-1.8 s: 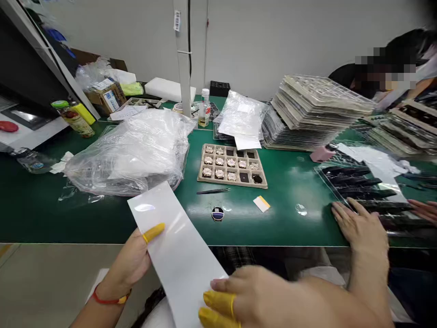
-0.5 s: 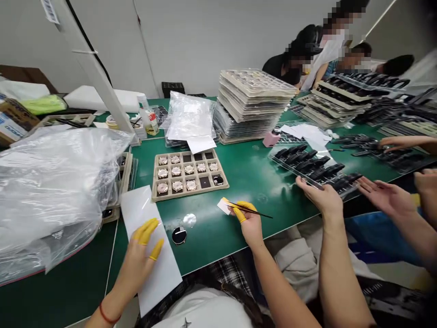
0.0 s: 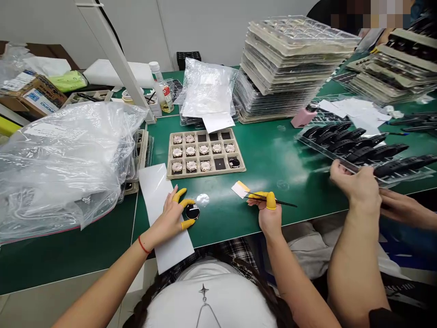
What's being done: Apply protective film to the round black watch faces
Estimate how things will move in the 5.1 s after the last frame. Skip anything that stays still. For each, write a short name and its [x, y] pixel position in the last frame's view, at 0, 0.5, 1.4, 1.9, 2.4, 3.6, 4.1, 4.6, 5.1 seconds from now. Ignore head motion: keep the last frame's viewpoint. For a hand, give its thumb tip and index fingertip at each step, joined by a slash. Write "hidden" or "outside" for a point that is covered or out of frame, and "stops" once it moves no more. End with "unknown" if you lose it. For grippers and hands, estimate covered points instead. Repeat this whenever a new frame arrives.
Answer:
black tweezers: [272, 200] [261, 200] [246, 200] [183, 208] [182, 205] [164, 222] [170, 225] [181, 215] [180, 215]
round black watch face: [193, 211] [198, 212] [152, 213] [161, 216] [168, 213] [170, 226] [170, 233] [173, 236] [173, 237]
left hand: [192, 220]/[194, 205] [199, 220]/[202, 207] [159, 220]/[153, 205] [164, 221]/[162, 209] [170, 218]/[166, 209] [175, 234]/[173, 219] [176, 241]/[175, 228] [179, 244]/[178, 228] [180, 245]/[178, 228]
right hand: [268, 193]/[256, 196] [288, 185]/[276, 179] [294, 173]/[292, 172] [180, 216]/[182, 211] [177, 214]/[182, 214] [183, 228]/[180, 226] [186, 231]/[184, 228] [191, 221]/[189, 222] [190, 220]/[189, 219]

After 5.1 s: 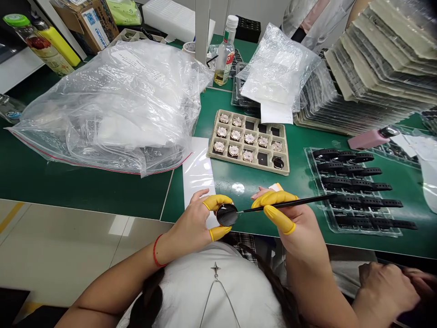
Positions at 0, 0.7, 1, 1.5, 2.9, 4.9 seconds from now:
black tweezers: [287, 204] [288, 203] [288, 203] [333, 210] [269, 210] hidden
round black watch face: [227, 215] [229, 216] [231, 217] [228, 185] stops
round black watch face: [248, 156] [248, 156] [248, 156] [248, 156] [224, 198] [238, 204]
clear tray of black watch straps: [353, 190] [353, 190] [353, 190] [353, 190] [353, 190] outside
left hand: [229, 225]/[234, 209] [232, 226]/[237, 210] [233, 227]/[238, 210] [231, 189]/[233, 175] [232, 209]/[233, 191] [251, 218]/[245, 196]
right hand: [264, 208]/[258, 206] [265, 205]/[258, 205] [265, 205]/[259, 204] [316, 201]/[305, 194] [253, 204]/[250, 206] [402, 192]/[369, 185]

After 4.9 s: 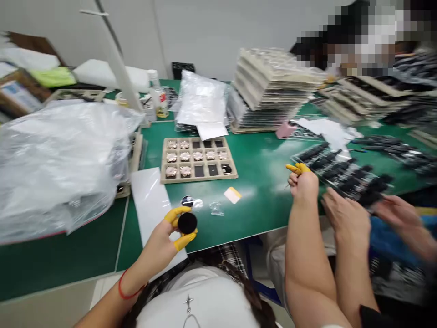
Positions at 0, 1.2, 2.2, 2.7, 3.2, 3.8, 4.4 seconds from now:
black tweezers: hidden hidden [192, 224] [206, 221] [203, 217] [205, 217] [207, 216]
round black watch face: [187, 222] [162, 239] [171, 228] [171, 228] [174, 241] [175, 245] [176, 248]
left hand: [193, 232]/[189, 213] [163, 247]/[163, 227] [170, 235]/[171, 222] [169, 235]/[171, 222] [175, 252]/[176, 230] [176, 257]/[176, 233] [176, 260]/[177, 236]
right hand: [296, 167]/[281, 167] [175, 233]/[163, 219] [178, 234]/[182, 235] [190, 231]/[189, 234] [187, 228]/[196, 242] [190, 226]/[200, 242] [194, 225]/[204, 237]

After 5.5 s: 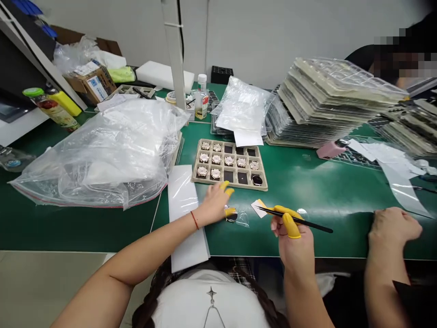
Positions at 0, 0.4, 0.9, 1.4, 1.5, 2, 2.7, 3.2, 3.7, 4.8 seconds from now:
black tweezers: [295, 220] [275, 212] [234, 211] [261, 210] [260, 215] [240, 221] [207, 232] [207, 232] [212, 232] [233, 226]
round black watch face: [215, 174] [217, 173] [219, 221] [209, 221] [208, 223] [194, 228] [184, 228] [185, 228] [185, 229] [194, 242]
small white and yellow card: [259, 208] [259, 208] [259, 208] [259, 208] [261, 203] [267, 198] stops
left hand: [230, 205]/[229, 192] [215, 176]/[217, 174] [219, 234]/[223, 206] [214, 233]/[212, 213] [212, 235]/[210, 214] [196, 235]/[192, 216] [184, 235]/[187, 221] [184, 235]/[187, 221] [184, 235]/[187, 221] [195, 252]/[197, 232]
right hand: [284, 212]/[274, 214] [268, 207]/[259, 206] [223, 217]/[221, 211] [248, 213]/[249, 212] [254, 212]/[255, 213] [220, 228]/[212, 222] [197, 239]/[195, 233] [196, 238]/[195, 238] [200, 239]/[199, 242] [219, 229]/[224, 240]

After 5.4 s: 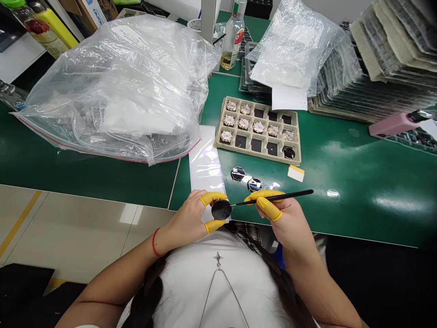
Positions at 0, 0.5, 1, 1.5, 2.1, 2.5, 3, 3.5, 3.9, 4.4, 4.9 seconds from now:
black tweezers: [274, 198] [355, 193] [356, 199] [315, 189] [278, 188] [292, 191] [243, 229] [240, 222] [246, 233] [239, 219] [262, 191]
round black watch face: [221, 210] [239, 181] [255, 167] stops
round black watch face: [226, 137] [226, 137] [228, 137] [237, 157] [251, 190] [236, 193] [232, 202] [230, 202] [230, 204] [226, 204] [201, 190]
left hand: [223, 218]/[227, 201] [242, 191]/[247, 177] [238, 140]/[236, 139] unknown
right hand: [256, 198]/[257, 210] [348, 187]/[321, 187] [344, 191]/[324, 200] [316, 177]/[293, 184] [262, 191]/[260, 187] [288, 189]/[290, 189] [238, 217]/[226, 206] [234, 219]/[227, 215] [238, 229]/[222, 221] [235, 215]/[226, 209] [257, 186]/[241, 196]

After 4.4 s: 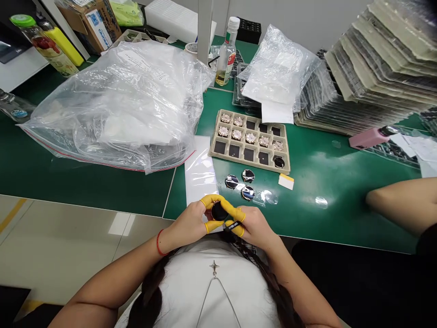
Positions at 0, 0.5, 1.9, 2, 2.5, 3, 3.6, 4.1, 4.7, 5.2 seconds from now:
black tweezers: [232, 226] [254, 199] [230, 188] [230, 189] [259, 201] [265, 203] stops
round black watch face: [220, 211] [195, 197] [196, 181] [195, 181] [204, 192] [209, 203] [212, 207] stops
left hand: [224, 224]/[227, 205] [196, 203]/[201, 191] [198, 189]/[199, 177] [198, 189]/[199, 177] [209, 202]/[211, 187] [215, 215]/[218, 199] [216, 218]/[221, 201] stops
right hand: [228, 222]/[220, 216] [249, 193]/[234, 203] [216, 190]/[215, 190] [216, 190]/[215, 190] [239, 201]/[235, 204] [244, 203]/[241, 207] [247, 205]/[244, 212] [249, 205]/[245, 212] [249, 203]/[246, 213] [246, 204]/[246, 216]

